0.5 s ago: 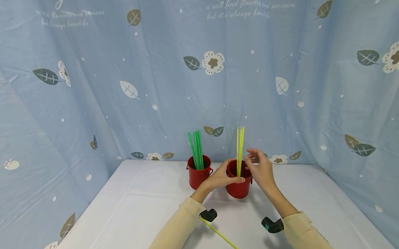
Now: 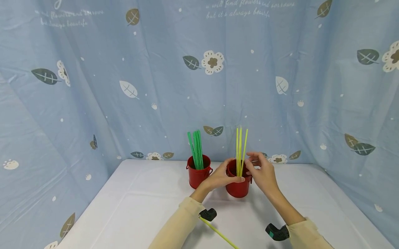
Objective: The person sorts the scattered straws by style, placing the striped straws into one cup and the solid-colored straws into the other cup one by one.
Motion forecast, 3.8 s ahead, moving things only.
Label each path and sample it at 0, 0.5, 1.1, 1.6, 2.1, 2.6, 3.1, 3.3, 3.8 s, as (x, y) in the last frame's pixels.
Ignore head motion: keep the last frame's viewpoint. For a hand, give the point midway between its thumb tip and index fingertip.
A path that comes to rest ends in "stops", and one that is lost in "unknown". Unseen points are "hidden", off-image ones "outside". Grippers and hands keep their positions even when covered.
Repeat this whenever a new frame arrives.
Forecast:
right hand: (246, 159) (244, 174) (234, 192) (224, 208) (218, 227) (215, 238) (217, 240) stops

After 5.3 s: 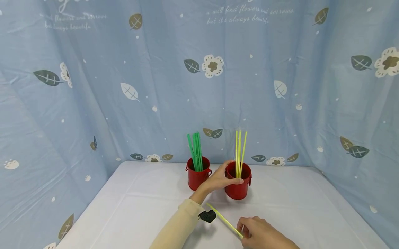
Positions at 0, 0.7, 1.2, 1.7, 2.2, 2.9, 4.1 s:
yellow straw: (233, 228) (248, 225) (253, 218) (255, 198) (253, 170) (252, 146) (250, 150)
right hand: (240, 242) (259, 243) (265, 236) (257, 209) (252, 181) (250, 158) (249, 157)

